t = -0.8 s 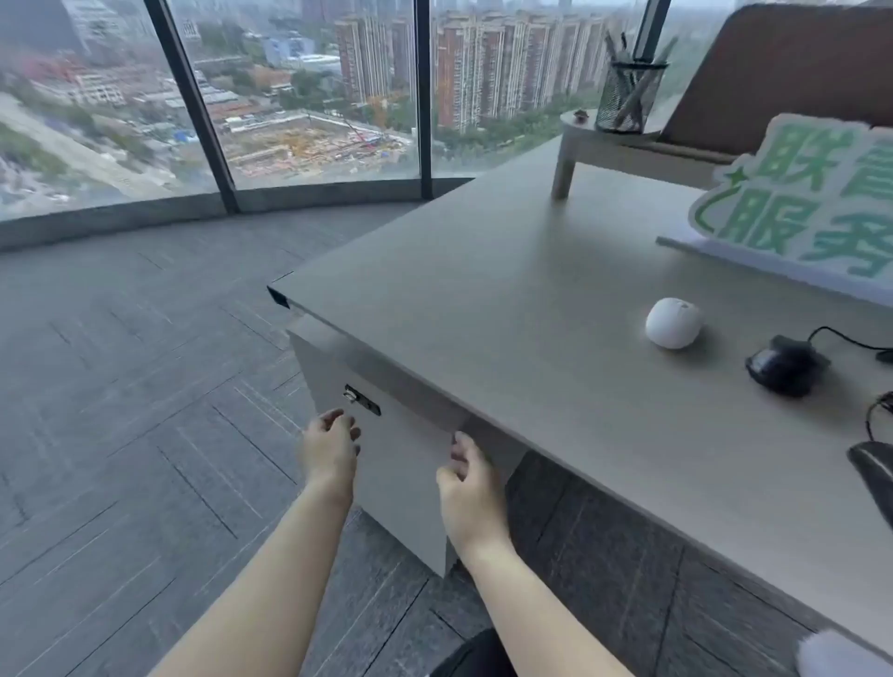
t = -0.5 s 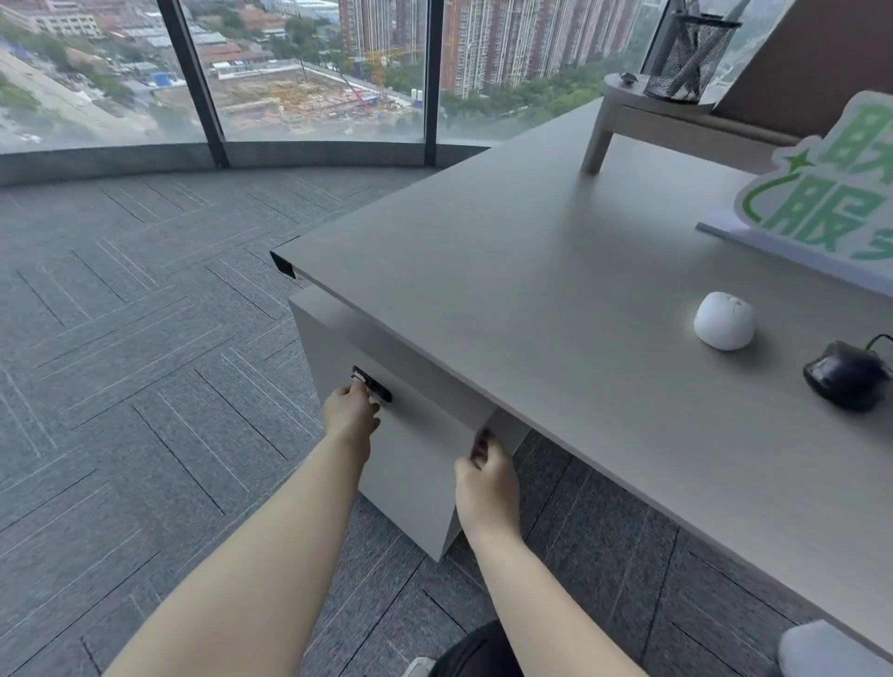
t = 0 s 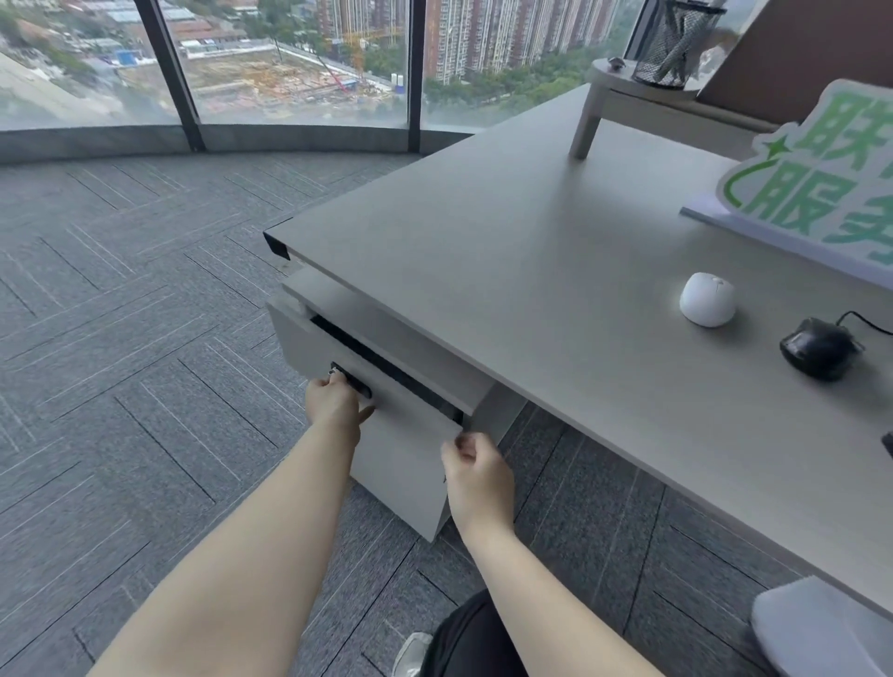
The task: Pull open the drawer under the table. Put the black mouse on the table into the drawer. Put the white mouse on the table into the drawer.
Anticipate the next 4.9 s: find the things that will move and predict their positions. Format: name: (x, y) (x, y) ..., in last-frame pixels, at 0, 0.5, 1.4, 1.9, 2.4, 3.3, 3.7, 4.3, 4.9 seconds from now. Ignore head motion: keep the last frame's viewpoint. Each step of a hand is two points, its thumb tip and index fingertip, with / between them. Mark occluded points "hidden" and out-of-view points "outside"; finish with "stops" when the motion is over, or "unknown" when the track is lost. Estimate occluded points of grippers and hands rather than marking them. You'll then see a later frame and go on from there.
grey desk drawer: (363, 384) (290, 481) (259, 497) stops
black wired mouse: (819, 349) (819, 349) (819, 349) (842, 355) (843, 279) (271, 377) (295, 450) (287, 468) (287, 468)
black wired mouse: (891, 460) (891, 460) (891, 460) (857, 450) outside (370, 394) (343, 434) hidden hidden
left hand: (341, 381)/(346, 380) (178, 515)/(189, 508) (508, 377)/(515, 358) (883, 389)/(860, 327) (879, 311)/(863, 247) (288, 394)/(255, 355) (310, 465)/(284, 438) (473, 312)/(479, 288) (751, 337)/(739, 298)
right hand: (450, 443)/(447, 446) (278, 643)/(316, 657) (680, 456)/(660, 450) outside outside (357, 413)/(370, 366) (355, 451)/(346, 413) (604, 349)/(582, 320) outside

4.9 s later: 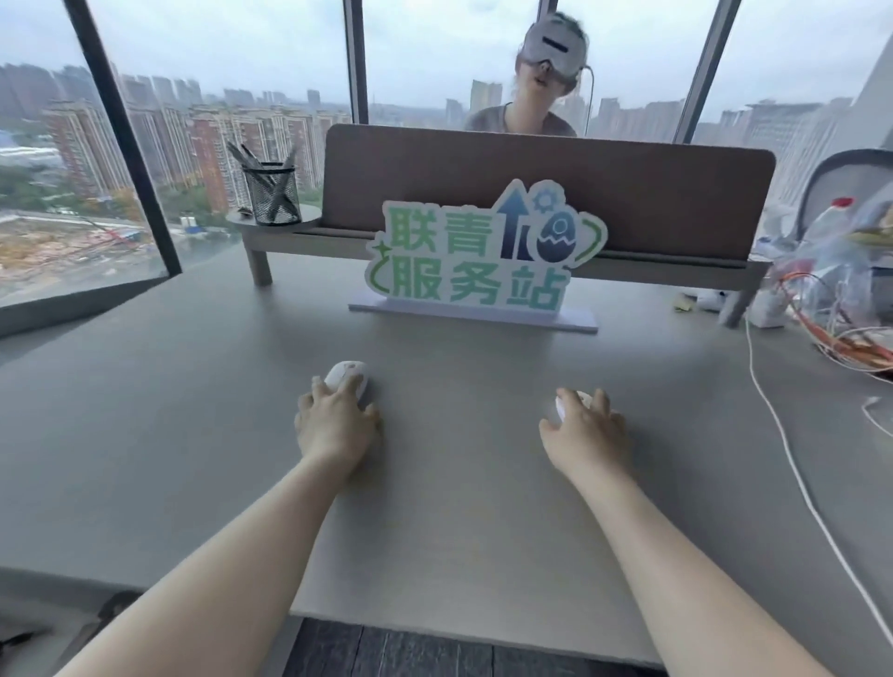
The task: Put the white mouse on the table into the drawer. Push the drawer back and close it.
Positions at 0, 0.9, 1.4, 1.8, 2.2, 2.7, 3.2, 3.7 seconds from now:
white wireless mouse: (345, 380) outside outside outside outside outside outside hidden
white wireless mouse: (575, 406) outside outside outside outside outside outside hidden
left hand: (371, 409)/(361, 378) outside outside outside outside outside outside outside
right hand: (550, 422)/(561, 396) outside outside outside outside outside outside (80, 657)/(137, 603)

